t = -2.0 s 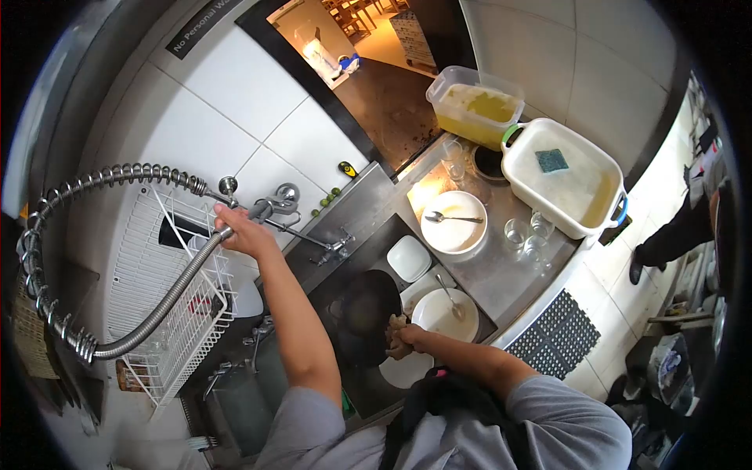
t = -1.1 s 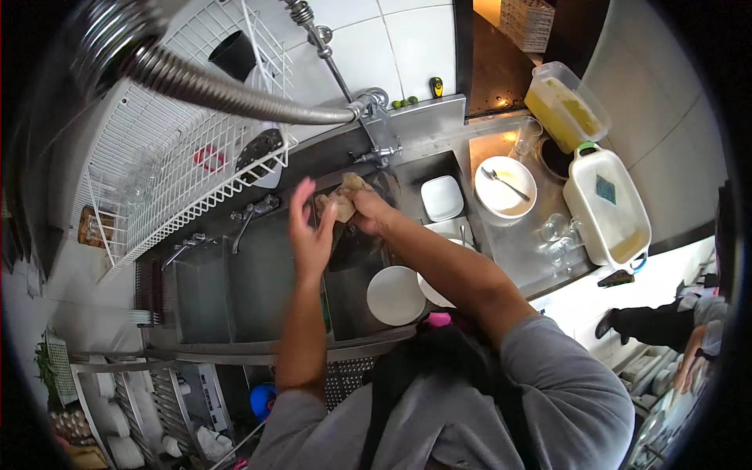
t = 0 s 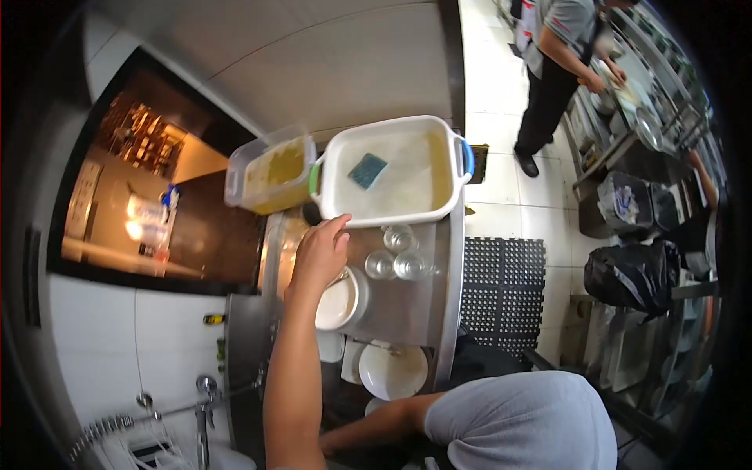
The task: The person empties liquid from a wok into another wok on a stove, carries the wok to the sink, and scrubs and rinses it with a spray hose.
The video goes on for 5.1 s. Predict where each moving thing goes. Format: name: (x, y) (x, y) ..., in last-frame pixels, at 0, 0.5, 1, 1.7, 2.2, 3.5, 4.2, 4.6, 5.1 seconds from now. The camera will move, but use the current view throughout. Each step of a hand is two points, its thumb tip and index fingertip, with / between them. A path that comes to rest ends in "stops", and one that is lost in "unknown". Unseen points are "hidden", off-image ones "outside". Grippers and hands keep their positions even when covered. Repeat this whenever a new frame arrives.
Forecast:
brown rag: hidden hidden (333, 397) (342, 392) (348, 395) (349, 389) (356, 406) (351, 409) (350, 407)
blue-green sponge: (368, 170) (360, 181) (268, 305) (326, 401) (308, 374) (354, 390) (368, 433) (366, 435) (330, 427)
left hand: (344, 233)/(346, 214) (371, 193)/(361, 174) (268, 317)/(255, 303) (335, 401)/(319, 397) (315, 375)/(303, 372) (358, 395)/(352, 387) (371, 436)/(367, 433) (366, 441)/(363, 438) (348, 427)/(338, 421)
right hand: (331, 431)/(332, 428) (360, 349)/(360, 347) (341, 413)/(337, 406) (340, 385)/(342, 380) (348, 389)/(349, 384) (345, 385)/(350, 383) (348, 397)/(356, 396) (345, 400)/(351, 400) (344, 399)/(350, 397)

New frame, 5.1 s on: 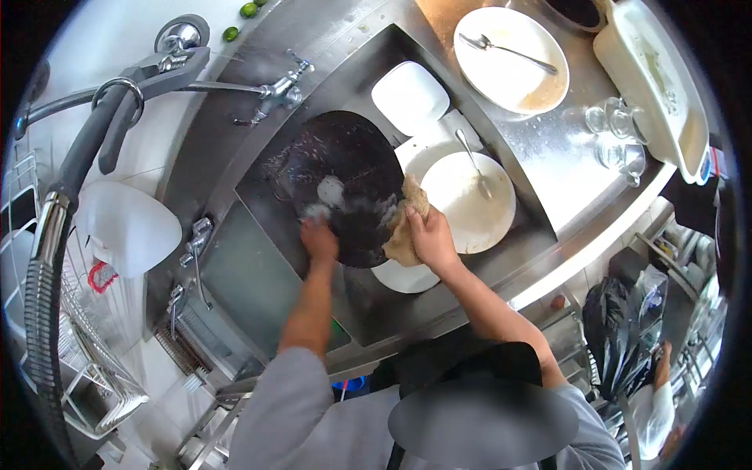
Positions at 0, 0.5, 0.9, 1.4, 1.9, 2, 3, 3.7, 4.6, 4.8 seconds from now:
brown rag: (405, 223) (406, 218) (409, 211) (412, 202) (417, 203) (420, 202) (426, 197) (422, 214) (417, 207) (415, 207)
blue-green sponge: (315, 215) (307, 158) (313, 145) (340, 121) (322, 173) (389, 182) (393, 180) (398, 232) (339, 210) (354, 174)
left hand: (337, 228)/(329, 213) (328, 163)/(314, 152) (321, 153)/(307, 143) (348, 133)/(336, 113) (333, 183)/(328, 165) (372, 187)/(370, 169) (386, 195)/(383, 176) (383, 236)/(388, 220) (344, 215)/(348, 201) (353, 179)/(348, 167)
right hand: (410, 207)/(413, 207) (412, 202)/(415, 200) (415, 197)/(418, 195) (418, 189)/(423, 186) (425, 190)/(430, 187) (428, 190)/(434, 186) (431, 184)/(435, 178) (422, 196)/(421, 198) (413, 201)/(420, 193) (412, 201)/(418, 194)

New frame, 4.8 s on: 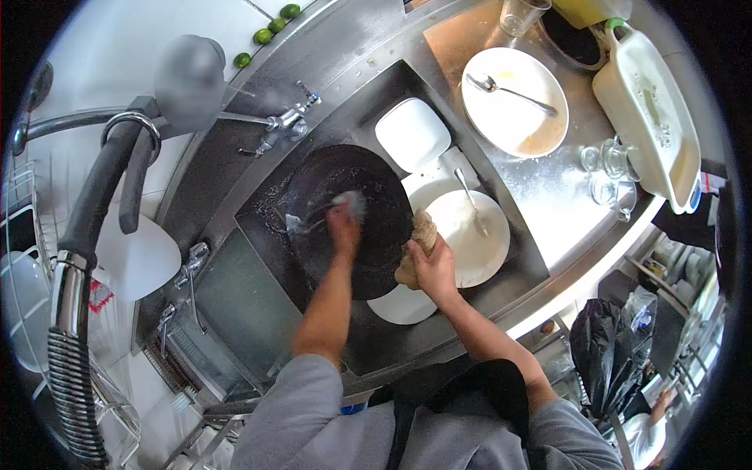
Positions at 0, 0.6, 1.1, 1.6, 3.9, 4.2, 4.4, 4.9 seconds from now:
black wok: (349, 221) (350, 250) (369, 300) (356, 306) hidden (381, 249) (411, 307) (381, 346)
brown rag: (416, 247) (441, 277) (428, 294) (423, 292) hidden hidden (444, 313) (440, 335)
blue-green sponge: (351, 206) (576, 94) (666, 106) stops
metal spray hose: (99, 190) (99, 190) (99, 190) (66, 138) hidden (413, 450) (406, 443) (267, 413)
left hand: (352, 213)/(347, 200) (646, 128)/(647, 98) (285, 154)/(272, 141) unknown
right hand: (414, 241)/(419, 234) (414, 242)/(423, 238) (416, 255)/(411, 246) (408, 252)/(405, 244) unknown

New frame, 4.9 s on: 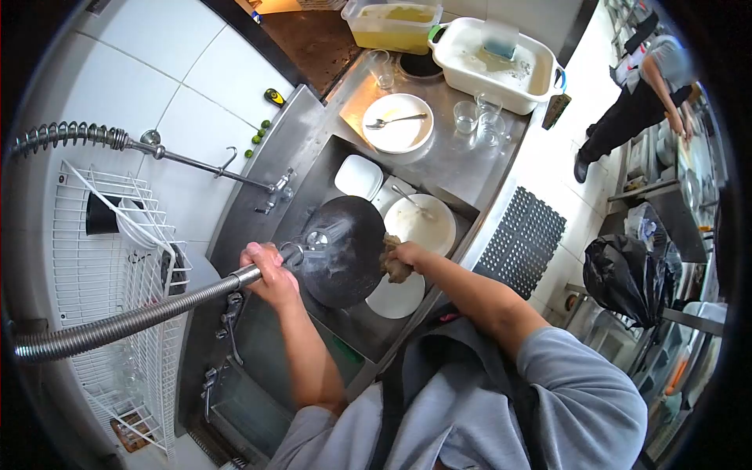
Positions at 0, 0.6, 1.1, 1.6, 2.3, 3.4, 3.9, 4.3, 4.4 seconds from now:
black wok: (342, 253) (341, 244) (341, 244) (341, 244) (341, 244) (335, 242) (322, 254) stops
brown rag: (394, 260) (422, 218) (471, 194) (459, 191) (491, 170) stops
metal spray hose: (270, 263) (279, 265) (286, 297) (272, 299) (297, 294) (300, 302) (283, 329) (269, 323) (271, 309)
left hand: (249, 242)/(265, 258) (257, 242)/(274, 260) (267, 269)/(279, 283) (251, 274)/(266, 287) (273, 270)/(288, 289) (288, 277)/(297, 298) (270, 302)/(279, 322) (241, 305)/(254, 319) (245, 294)/(259, 305)
right hand: (388, 253)/(389, 255) (417, 208)/(425, 213) (464, 179)/(464, 180) (460, 183)/(454, 176) (405, 248)/(408, 248) (386, 242)/(384, 248) (370, 252)/(371, 255) stops

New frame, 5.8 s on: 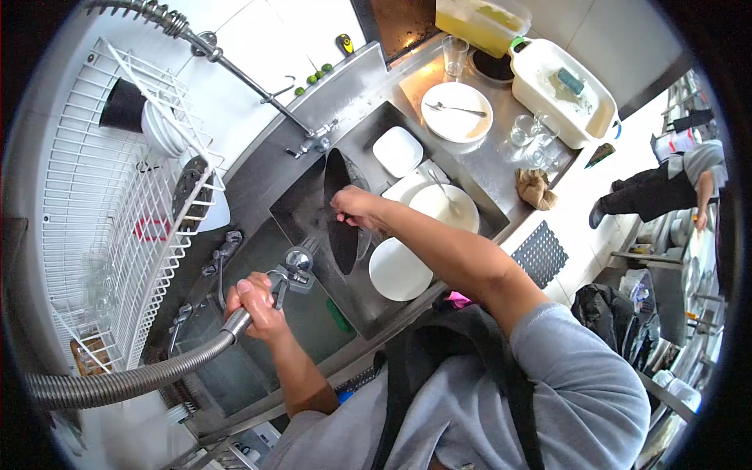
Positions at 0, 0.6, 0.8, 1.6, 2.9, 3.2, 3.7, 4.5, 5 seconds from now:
black wok: (345, 217) (324, 222) (299, 225) (318, 304) (405, 364) (375, 370) (309, 299) (344, 230) (367, 229)
metal spray hose: (256, 305) (231, 360) (211, 386) (223, 409) (248, 367) (221, 352) (214, 383) (179, 460) outside
left hand: (244, 279)/(257, 296) (207, 340)/(223, 349) (181, 374)/(201, 383) (186, 407)/(198, 409) (198, 276)/(223, 298) (207, 245)/(226, 265) (183, 346)/(207, 358) (190, 310)/(215, 318) (273, 264)/(282, 282)
right hand: (332, 201)/(335, 206) (318, 182)/(319, 175) (316, 201)/(310, 190) (358, 240)/(368, 224) (391, 277)/(393, 258) (413, 279)/(415, 260) (351, 239)/(359, 224) (333, 149)/(351, 152) (380, 128)/(391, 144)

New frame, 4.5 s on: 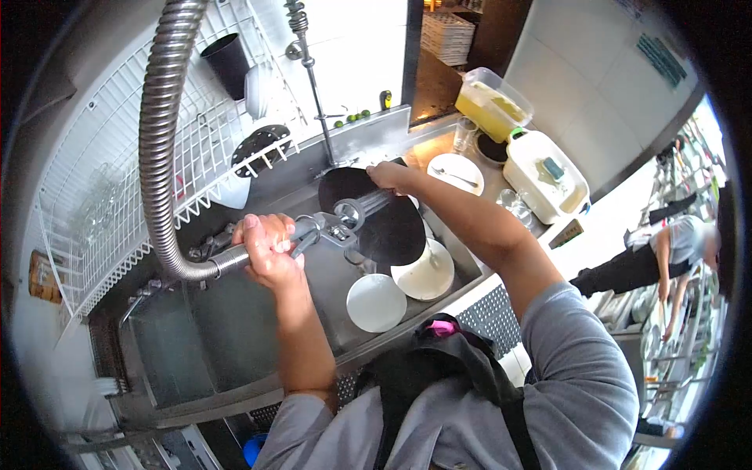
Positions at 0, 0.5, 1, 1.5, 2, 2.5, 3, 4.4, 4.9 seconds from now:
black wok: (374, 216) (398, 210) (466, 226) (517, 256) (541, 231) (534, 201) (554, 210) (604, 343) (598, 352)
metal spray hose: (268, 249) (349, 225) (350, 274) (396, 269) (363, 252) stops
left hand: (246, 216)/(263, 234) (314, 222)/(312, 241) (347, 289)/(345, 271) (390, 275)/(390, 276) (354, 234)/(355, 228) (355, 152)/(364, 150) (338, 254)/(332, 255) (533, 277)/(533, 271) (478, 239)/(477, 238)
right hand: (362, 172)/(373, 181) (407, 163)/(412, 176) (477, 185)/(477, 188) (526, 204)/(522, 211) (571, 211)/(572, 233) (547, 188)/(546, 205) (568, 194)/(568, 206) (628, 331)/(623, 343) (628, 369)/(623, 375)

